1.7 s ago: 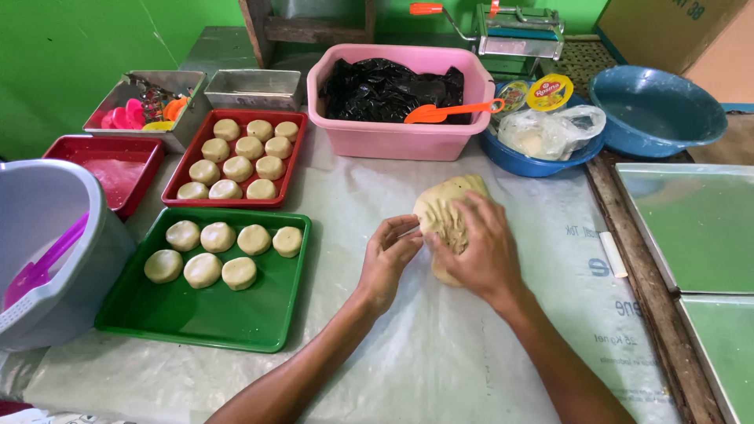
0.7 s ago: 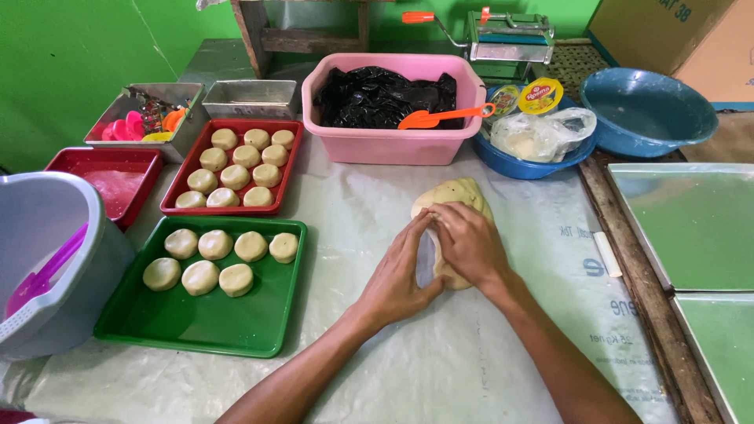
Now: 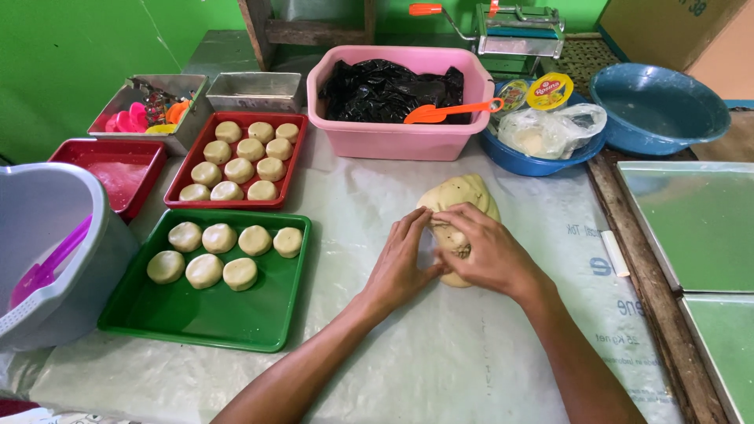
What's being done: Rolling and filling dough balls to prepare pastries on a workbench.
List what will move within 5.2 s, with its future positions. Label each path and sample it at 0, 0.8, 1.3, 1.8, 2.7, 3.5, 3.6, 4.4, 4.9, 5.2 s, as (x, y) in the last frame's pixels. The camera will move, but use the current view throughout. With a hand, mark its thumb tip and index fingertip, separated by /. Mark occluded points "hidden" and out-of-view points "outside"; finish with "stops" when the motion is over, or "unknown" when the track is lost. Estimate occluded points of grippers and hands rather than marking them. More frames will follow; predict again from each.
small dough ball: hidden hidden (458, 244) (460, 248) (480, 241) (428, 243) (413, 259) (400, 249) (403, 253) (404, 255)
left hand: (443, 274)/(431, 215) (445, 266)/(436, 218) (441, 262)/(436, 223) (439, 260)/(435, 226) (437, 260)/(435, 228) (398, 214)/(428, 206) (402, 216)/(437, 209) (406, 214)/(418, 241) (414, 230)/(420, 256) (409, 236)/(421, 229)
right hand: (443, 251)/(434, 219) (445, 241)/(437, 227) (454, 261)/(441, 228) (455, 254)/(448, 234) (470, 249)/(457, 235) (435, 261)/(425, 204) (413, 279)/(407, 235) (450, 250)/(446, 239) (457, 243)/(448, 240) (454, 239)/(445, 236)

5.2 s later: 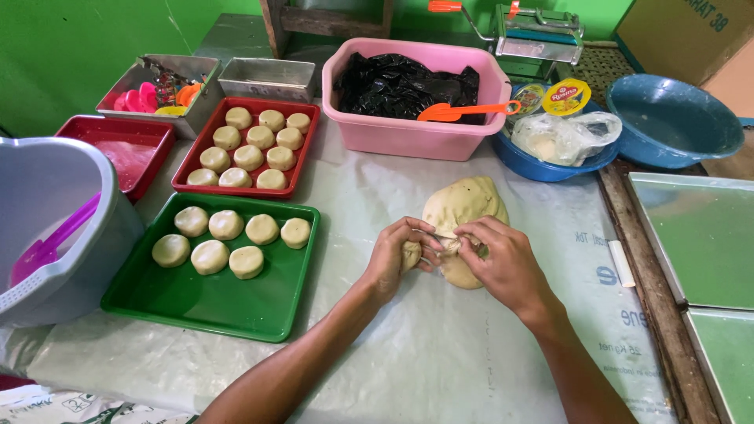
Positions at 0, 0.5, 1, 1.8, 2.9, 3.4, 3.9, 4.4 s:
small dough ball: (411, 253) (418, 259) (416, 256) (411, 250) (488, 258) (491, 257) (464, 258) (440, 258)
left hand: (417, 234)/(430, 227) (428, 228)/(446, 231) (420, 209)/(421, 250) (407, 205)/(419, 260) (429, 235)/(458, 248) (419, 225)/(441, 236) (423, 226)/(442, 230) (414, 223)/(428, 221)
right hand: (464, 239)/(456, 236) (436, 252)/(425, 240) (444, 238)/(440, 233) (434, 246)/(432, 229) (464, 228)/(469, 268) (464, 236)/(468, 259) (470, 230)/(462, 279) (456, 254)/(427, 233)

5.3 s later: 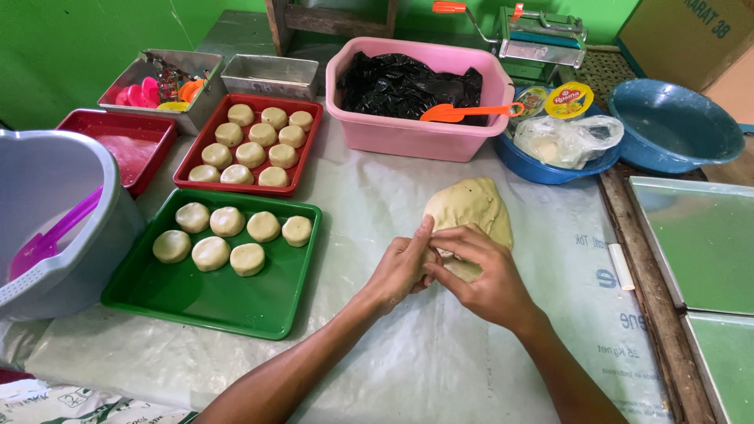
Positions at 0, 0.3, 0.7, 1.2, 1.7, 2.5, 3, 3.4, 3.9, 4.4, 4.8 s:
small dough ball: (426, 266) (426, 266) (435, 266) (430, 257) (426, 249) (406, 249) (404, 251) (401, 253) (398, 255) (415, 254) (430, 254)
left hand: (429, 214)/(432, 278) (431, 220)/(433, 281) (438, 224)/(443, 278) (433, 225)/(440, 242) (434, 234)/(440, 224) (407, 200)/(417, 247) (378, 208)/(451, 214) (355, 190)/(407, 188) (349, 209)/(376, 166) (427, 277)/(429, 192) (437, 246)/(393, 176)
right hand: (426, 267)/(423, 244) (426, 263)/(422, 250) (433, 256)/(430, 250) (470, 228)/(480, 204) (449, 252)/(455, 228) (423, 255)/(428, 227) (417, 200)/(413, 194) (392, 236)/(384, 215) (392, 265)/(400, 199) (427, 259)/(423, 204) (449, 265)/(443, 191)

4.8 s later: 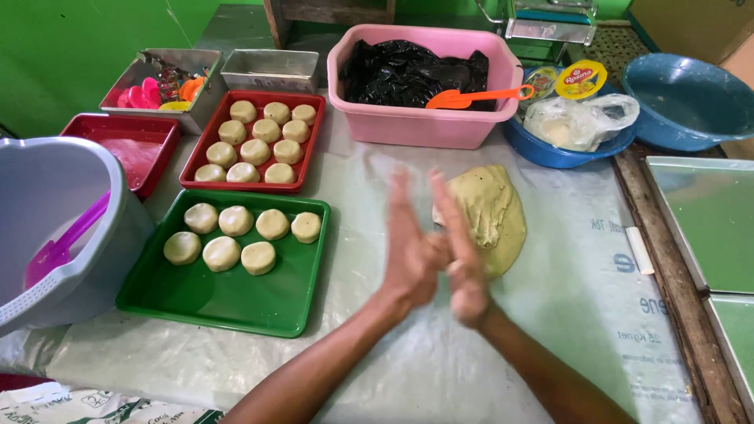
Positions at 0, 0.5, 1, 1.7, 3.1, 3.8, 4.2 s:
small dough ball: (435, 247) (413, 243) hidden hidden (424, 239) (457, 247) (478, 254)
left hand: (441, 239)/(394, 170) (392, 205)/(365, 147) (457, 246)/(431, 165) (440, 221)/(405, 161) (398, 252)/(412, 164) (457, 301)/(457, 183) (515, 307)/(465, 189)
right hand: (453, 259)/(444, 183) (440, 255)/(401, 200) (440, 235)/(421, 208) (440, 214)/(427, 189) (429, 229)/(424, 196) (479, 213)/(442, 191) (535, 205)/(485, 152)

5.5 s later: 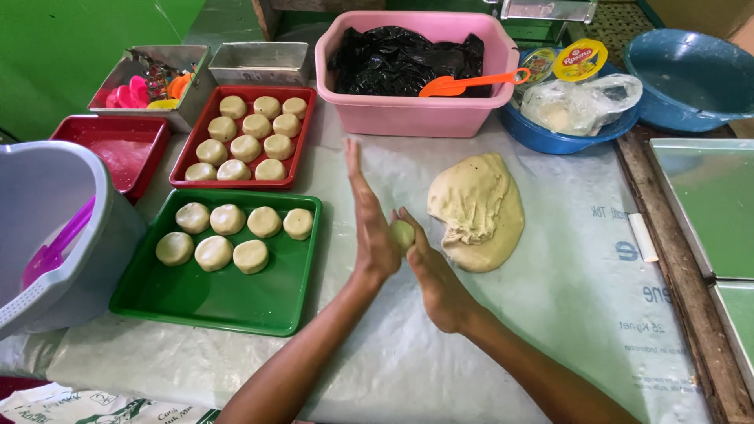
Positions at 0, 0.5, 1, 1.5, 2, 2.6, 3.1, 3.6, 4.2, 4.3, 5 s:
small dough ball: (402, 236) (414, 237) (426, 238) (447, 242) (469, 246) (404, 235) (431, 218) (432, 219) (437, 227) (436, 229) (437, 238)
left hand: (369, 191)/(354, 139) (505, 337)/(491, 212) (438, 230)/(403, 163) (416, 218)/(388, 152) (480, 313)/(454, 195) (362, 186)/(386, 167) (445, 211)/(449, 216) (452, 228)/(452, 217) (448, 224)/(450, 218) (445, 222)/(446, 209) (441, 225)/(424, 183)
right hand: (413, 250)/(402, 208) (503, 193)/(468, 156) (494, 228)/(423, 179) (423, 227)/(405, 191) (507, 196)/(476, 148) (407, 258)/(398, 202) (415, 224)/(431, 210) (423, 228)/(424, 200) (419, 233)/(422, 205) (419, 238)/(419, 203) (415, 262)/(409, 210)

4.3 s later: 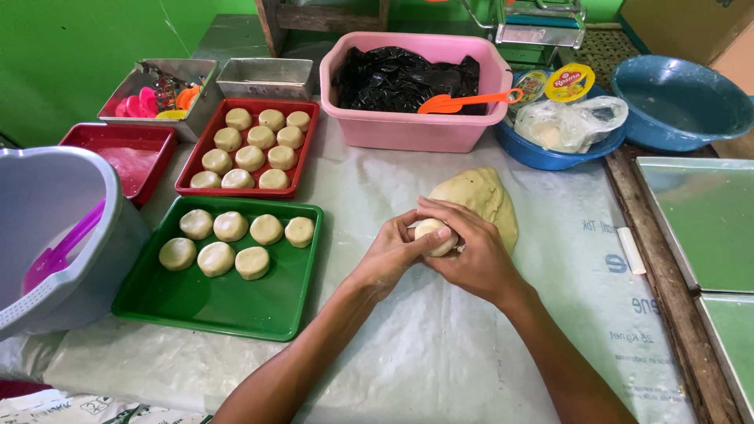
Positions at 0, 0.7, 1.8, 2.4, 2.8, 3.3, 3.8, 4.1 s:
left hand: (443, 231)/(444, 218) (439, 233)/(423, 194) (442, 239)/(415, 189) (450, 254)/(420, 188) (446, 246)/(418, 188) (443, 236)/(411, 196) (441, 238)/(410, 193) (438, 230)/(409, 192)
right hand: (418, 245)/(419, 212) (414, 269)/(409, 218) (414, 256)/(409, 220) (421, 260)/(413, 226) (414, 263)/(407, 220) (411, 256)/(411, 221) (417, 251)/(414, 213) (415, 250)/(415, 207)

